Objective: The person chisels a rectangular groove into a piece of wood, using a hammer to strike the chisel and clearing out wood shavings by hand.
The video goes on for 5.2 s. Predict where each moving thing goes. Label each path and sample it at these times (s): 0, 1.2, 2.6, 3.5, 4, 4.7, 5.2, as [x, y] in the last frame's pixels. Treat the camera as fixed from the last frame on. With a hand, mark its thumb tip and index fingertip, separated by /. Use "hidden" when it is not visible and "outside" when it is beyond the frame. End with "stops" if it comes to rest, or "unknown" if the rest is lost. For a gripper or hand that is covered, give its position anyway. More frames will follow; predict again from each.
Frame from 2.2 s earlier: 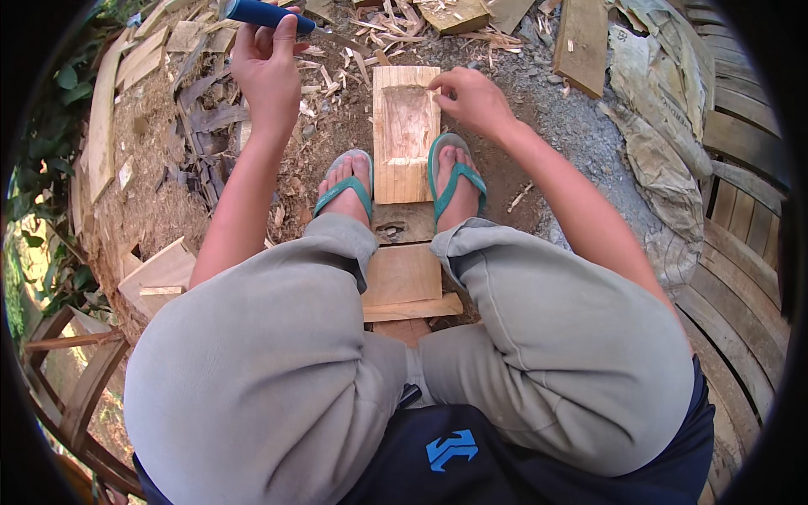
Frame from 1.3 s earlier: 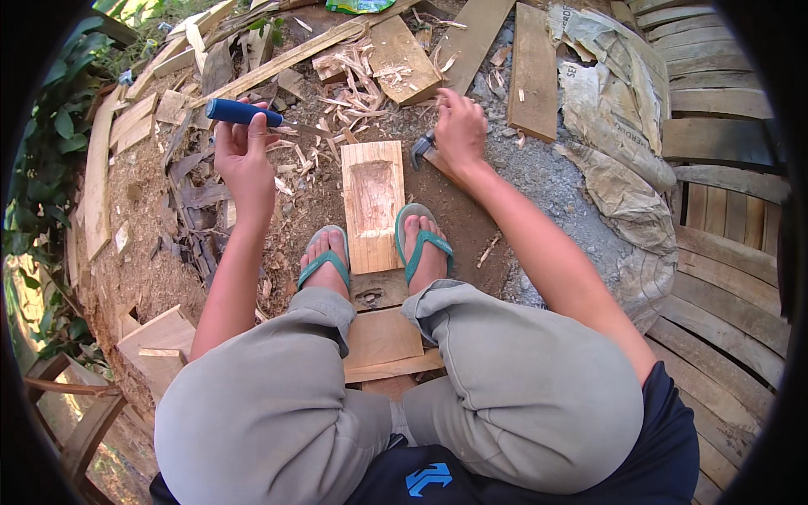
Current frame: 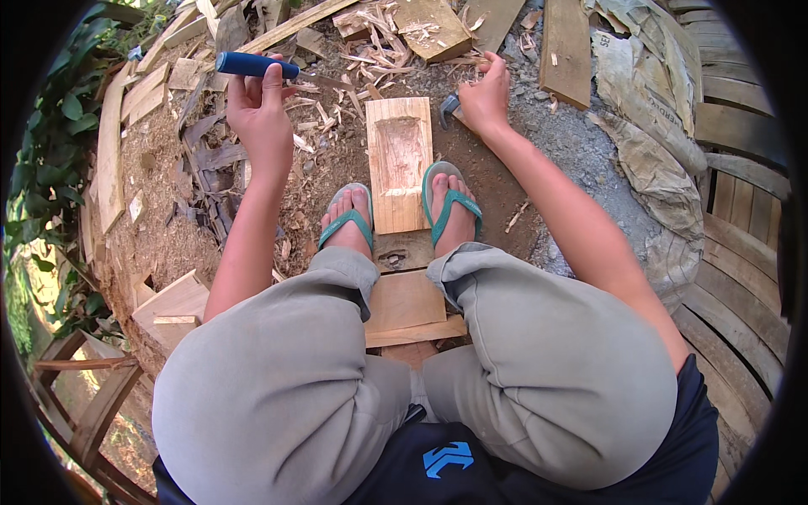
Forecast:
blue-handled chisel: [287, 69] [296, 67] [299, 75] [309, 80] [307, 79] [309, 79] [332, 92]
left hand: [273, 66]/[262, 57] [306, 67]/[290, 58] [287, 71]/[280, 56] [298, 73]/[289, 60] [299, 73]/[289, 62] [295, 73]/[287, 64] [333, 87]/[324, 70]
right hand: [457, 80]/[476, 57] [437, 95]/[436, 86] [382, 197]/[386, 189] [388, 145]/[401, 142] [395, 141]/[387, 127] [407, 145]/[401, 144] [491, 111]/[506, 92]

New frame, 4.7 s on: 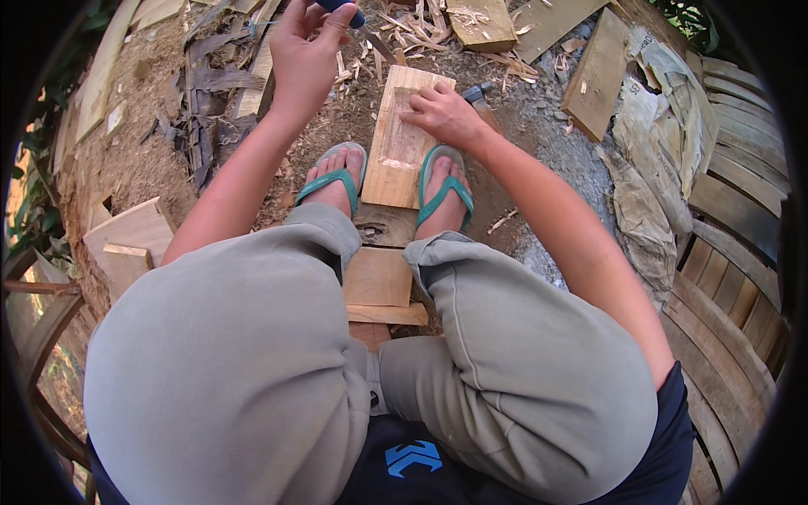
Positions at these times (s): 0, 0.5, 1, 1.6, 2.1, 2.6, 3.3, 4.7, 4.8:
blue-handled chisel: [355, 18] [372, 39] [404, 70] [408, 74] [414, 73] [427, 61] [439, 64] [457, 62] [456, 61]
claw hammer with wooden handle: [490, 122] [490, 122] [507, 143] [542, 126] [527, 125] [542, 120] hidden outside [411, 6]
left hand: [344, 7]/outside [376, 35]/[371, 16] [407, 68]/[404, 47] [408, 71]/[407, 51] [415, 67]/[411, 45] [426, 67]/[423, 39] [442, 69]/[446, 46] [464, 67]/[466, 41] [467, 67]/[468, 42]
right hand: [418, 120]/[412, 117] [510, 113]/[530, 102] [499, 160]/[513, 147] [531, 126]/[532, 133] [525, 119]/[525, 137] [538, 109]/[534, 123] [560, 100]/[574, 45] [568, 106]/[568, 47] [567, 111]/[563, 52]

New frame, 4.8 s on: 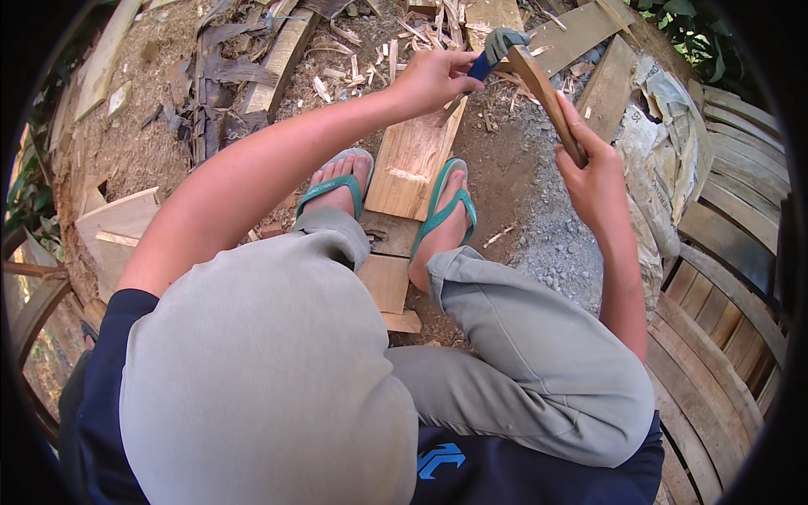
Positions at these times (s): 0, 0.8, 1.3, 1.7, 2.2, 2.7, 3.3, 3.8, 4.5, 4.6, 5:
claw hammer with wooden handle: [547, 100] [586, 107] [531, 128] [580, 85] [548, 80] [545, 83] [551, 99] [574, 75] [553, 66] [578, 55] [544, 70]
left hand: [483, 88]/[486, 62] [479, 86]/[477, 68] [474, 80]/[472, 57] [493, 80]/[478, 64] [490, 82]/[480, 69] [490, 82]/[474, 75] [489, 81]/[472, 71] stops
right hand: [575, 142]/[579, 86] [578, 151]/[592, 107] [539, 153]/[527, 133] [586, 116]/[583, 95] [564, 87]/[563, 73] [565, 93]/[566, 79] [557, 126]/[556, 103] [578, 95]/[576, 78] [563, 70]/[563, 58] [568, 68]/[569, 58] [557, 71]/[559, 59]

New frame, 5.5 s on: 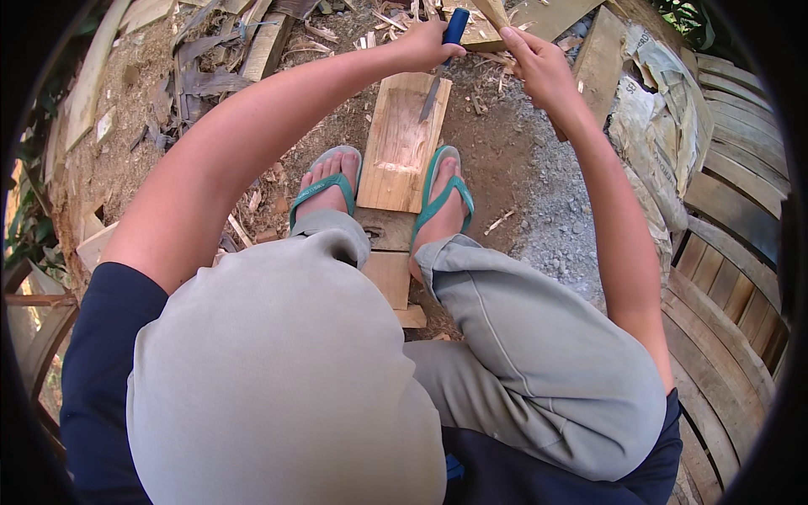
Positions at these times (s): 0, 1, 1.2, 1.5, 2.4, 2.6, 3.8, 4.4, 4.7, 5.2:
claw hammer with wooden handle: [506, 29] [526, 21] [543, 18] [522, 19] [519, 20] [514, 27] [527, 21] [515, 30] [528, 18] [530, 18]
left hand: [464, 54]/[444, 44] [463, 57]/[450, 53] [461, 58]/[449, 54] [460, 58]/[446, 53] [458, 61]/[442, 55] [458, 61]/[442, 54] [452, 63]/[437, 55] stops
right hand: [502, 31]/[500, 26] [527, 34]/[530, 23] [535, 29]/[534, 19] [523, 22]/[524, 14] [528, 26]/[528, 21] [529, 26]/[528, 19] [525, 33]/[523, 24] [525, 26]/[520, 12] stops

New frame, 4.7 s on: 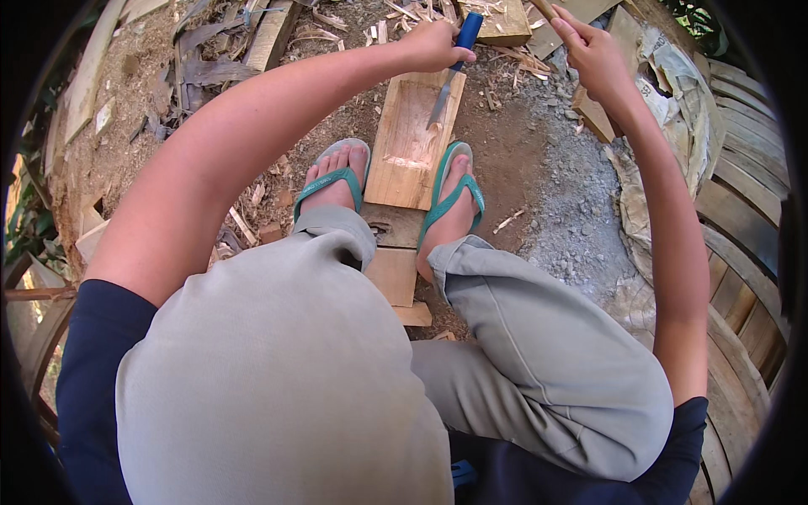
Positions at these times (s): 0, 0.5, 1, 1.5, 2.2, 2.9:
claw hammer with wooden handle: [552, 16] [554, 17] [545, 26] [533, 48] [521, 116] [549, 26]
right hand: [547, 31]/[542, 18] [545, 24]/[543, 15] [541, 42]/[535, 29] [547, 41]/[541, 40] [532, 129]/[528, 114] [539, 43]/[539, 28]

